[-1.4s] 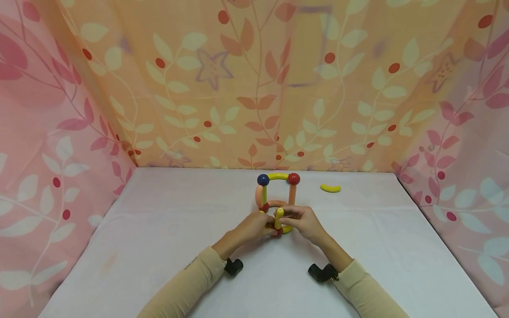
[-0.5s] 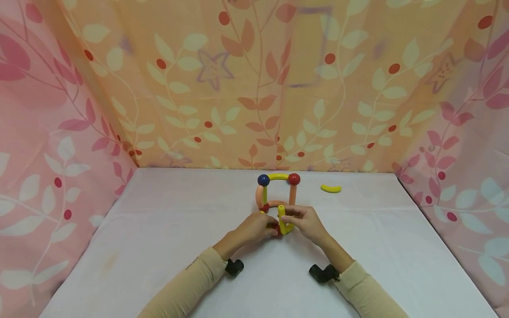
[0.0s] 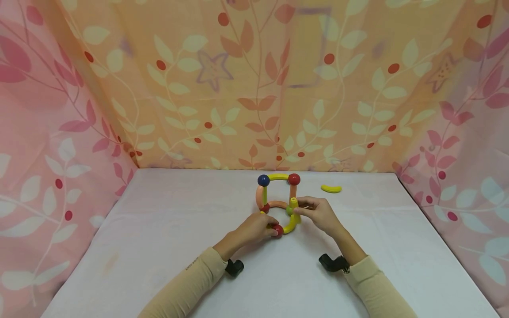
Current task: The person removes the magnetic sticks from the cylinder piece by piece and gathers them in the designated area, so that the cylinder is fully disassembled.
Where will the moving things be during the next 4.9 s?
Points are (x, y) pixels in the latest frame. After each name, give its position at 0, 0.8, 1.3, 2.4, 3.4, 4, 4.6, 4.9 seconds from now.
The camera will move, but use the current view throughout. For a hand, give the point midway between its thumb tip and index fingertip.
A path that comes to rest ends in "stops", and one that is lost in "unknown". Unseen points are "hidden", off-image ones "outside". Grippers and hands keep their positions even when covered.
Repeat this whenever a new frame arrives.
straight yellow magnetic stick: (295, 210) (321, 199) (330, 195) (332, 199) (339, 198) stops
left hand: (278, 231) (278, 232) (278, 232) (278, 232) (255, 220) (253, 194) (259, 195) (260, 195)
right hand: (292, 207) (319, 200) (329, 198) (331, 197) (317, 185) (287, 171) (258, 180) (258, 182)

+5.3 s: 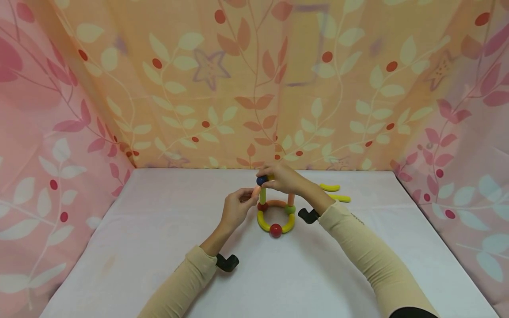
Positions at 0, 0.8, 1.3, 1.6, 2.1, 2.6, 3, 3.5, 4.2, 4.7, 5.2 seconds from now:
curved orange magnetic stick: (255, 194) (246, 200) (227, 194) (210, 194) (184, 200) (175, 206) stops
left hand: (257, 195) (248, 198) (228, 191) (210, 191) (183, 201) (174, 204) (172, 193) (239, 184) (262, 180) stops
right hand: (257, 183) (258, 183) (258, 184) (258, 183) (258, 183) (258, 183) (257, 183) (257, 183) (267, 172) (270, 178) (272, 177)

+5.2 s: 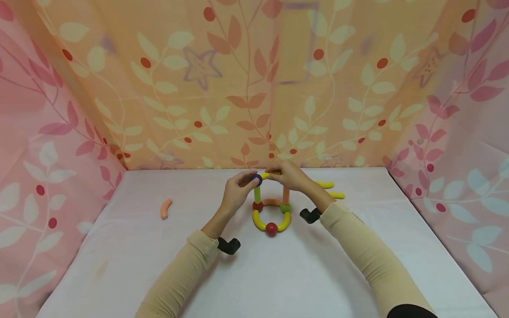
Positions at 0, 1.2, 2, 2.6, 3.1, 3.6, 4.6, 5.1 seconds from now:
curved yellow magnetic stick: (270, 176) (272, 177) (278, 180) (280, 180) (279, 181) (279, 181) (279, 188) (279, 189)
left hand: (257, 175) (258, 176) (257, 176) (258, 176) (259, 176) (252, 173) (281, 192) (281, 190)
right hand: (266, 176) (268, 177) (275, 182) (282, 180) (285, 182) stops

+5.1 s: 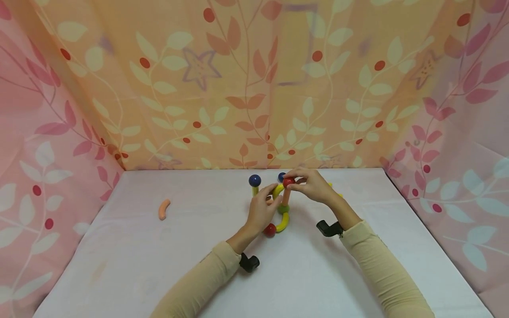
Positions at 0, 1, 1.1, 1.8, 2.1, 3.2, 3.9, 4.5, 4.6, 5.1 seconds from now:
curved yellow magnetic stick: (278, 190) (278, 200) (274, 203) (230, 208) (203, 201) (176, 205) stops
left hand: (279, 190) (279, 199) (276, 200) (232, 204) (203, 197) (174, 202) (174, 197) (197, 189) (204, 189) (237, 190)
right hand: (285, 183) (284, 183) (284, 183) (285, 182) (285, 183) (284, 182) (285, 182) (286, 172) (285, 171) (265, 172)

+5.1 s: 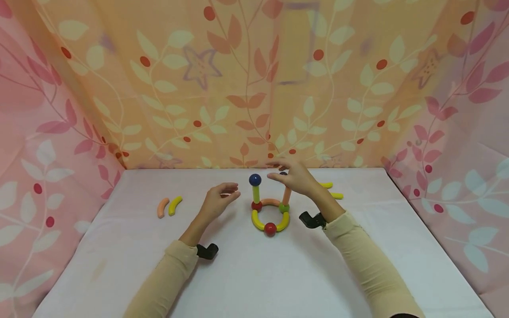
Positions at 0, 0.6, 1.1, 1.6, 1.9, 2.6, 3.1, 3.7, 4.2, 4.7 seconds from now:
blue magnetic ball: (255, 179) (255, 179) (256, 180) (256, 180) (255, 169) (292, 149) (293, 168) hidden hidden (284, 181)
blue magnetic ball: (284, 174) (284, 174) (284, 174) (284, 174) (284, 174) (284, 174) (284, 174) (281, 174) (277, 175) (272, 188)
left hand: (237, 190) (257, 190) stops
right hand: (265, 171) (250, 179) (250, 182) (251, 183) (250, 171) (287, 149) (289, 168) (286, 180) stops

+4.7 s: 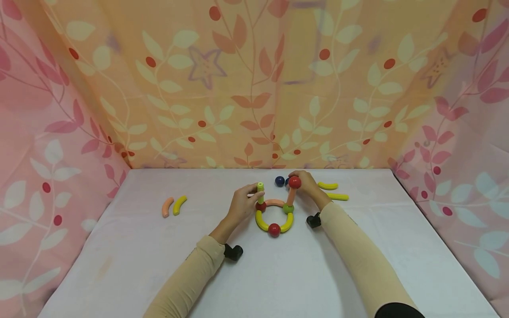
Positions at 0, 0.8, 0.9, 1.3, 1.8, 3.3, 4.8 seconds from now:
red magnetic ball: (294, 182) (294, 182) (294, 182) (294, 182) (294, 182) (295, 184) (301, 170)
left hand: (263, 190) (262, 189) (262, 189) (260, 188) (258, 182) (295, 191) (294, 193)
right hand: (287, 182) (293, 174) (294, 173) (295, 174) (298, 173) (292, 184) (300, 167)

